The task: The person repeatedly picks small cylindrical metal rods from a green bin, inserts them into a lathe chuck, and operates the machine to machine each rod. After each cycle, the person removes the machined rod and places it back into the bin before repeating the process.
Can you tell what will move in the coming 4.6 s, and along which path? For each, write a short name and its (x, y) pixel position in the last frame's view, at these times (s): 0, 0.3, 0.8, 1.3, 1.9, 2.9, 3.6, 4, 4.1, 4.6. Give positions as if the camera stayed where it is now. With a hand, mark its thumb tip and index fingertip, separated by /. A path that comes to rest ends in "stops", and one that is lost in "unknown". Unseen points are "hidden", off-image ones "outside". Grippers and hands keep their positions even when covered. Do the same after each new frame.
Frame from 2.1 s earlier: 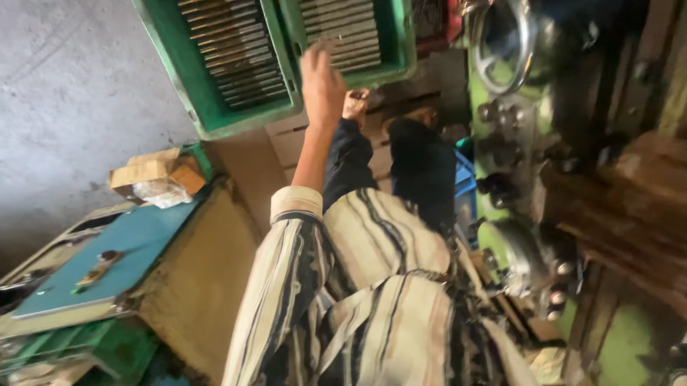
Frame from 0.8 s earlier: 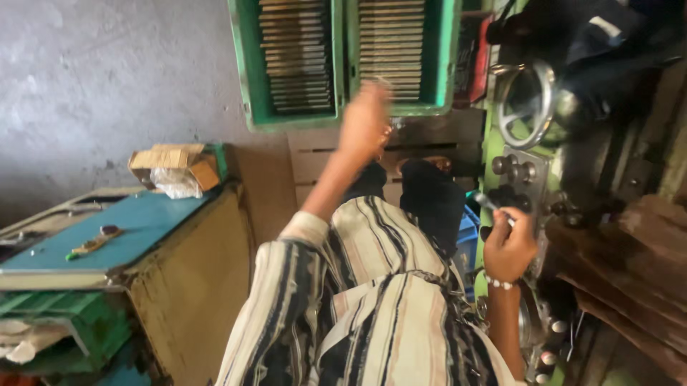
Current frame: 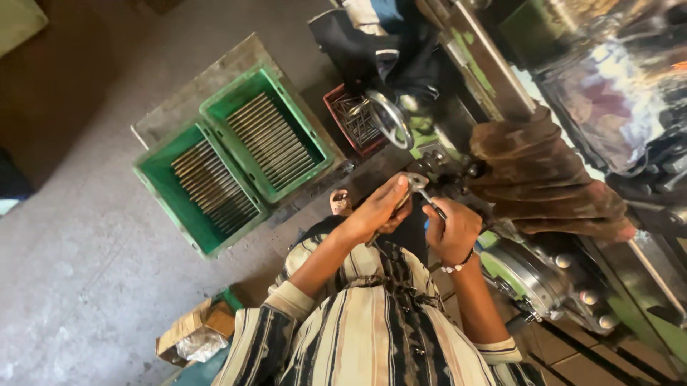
steel rod with round head: (411, 188) (410, 198) (396, 200) (397, 208) hidden outside outside outside outside outside
small metal drive clamp with pin: (430, 202) (432, 212) (417, 216) (425, 210) hidden outside outside hidden hidden hidden
left hand: (399, 179)/(416, 189) (405, 185)/(419, 194) (390, 192)/(406, 198) (404, 211)/(402, 195) (466, 273)/(483, 253) (674, 179)/(646, 188) outside outside outside outside
right hand: (431, 203)/(437, 199) (430, 212)/(435, 208) (416, 217)/(422, 212) (441, 212)/(429, 213) (453, 244)/(453, 256) outside outside outside outside outside

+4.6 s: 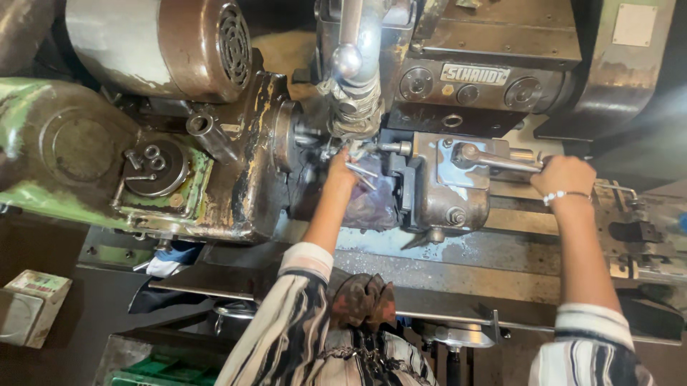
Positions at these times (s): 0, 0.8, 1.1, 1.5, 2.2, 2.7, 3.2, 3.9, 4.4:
steel rod with round head: (362, 172) (356, 161) (346, 145) (349, 144) (354, 149) stops
steel rod with round head: (360, 149) (351, 151) (354, 154) (353, 153) (344, 165) (331, 191) (281, 322) outside outside
small metal drive clamp with pin: hidden hidden hidden hidden hidden (309, 166) (301, 246) outside outside
metal tailstock lever with black knob: (509, 163) (507, 162) (506, 162) (499, 174) (512, 170) (512, 170) (512, 170) hidden hidden
left hand: (346, 136)/(345, 140) (334, 145)/(334, 144) (326, 139)/(328, 140) (327, 141)/(328, 139) (319, 145)/(323, 142) (319, 162)/(323, 159) (262, 288)/(289, 282) outside outside
right hand: (536, 179)/(546, 174) (533, 174)/(546, 172) (534, 174)/(546, 173) (527, 193)/(539, 194) (579, 226)/(587, 236) (456, 353)/(455, 356) (487, 320)/(494, 335) outside outside

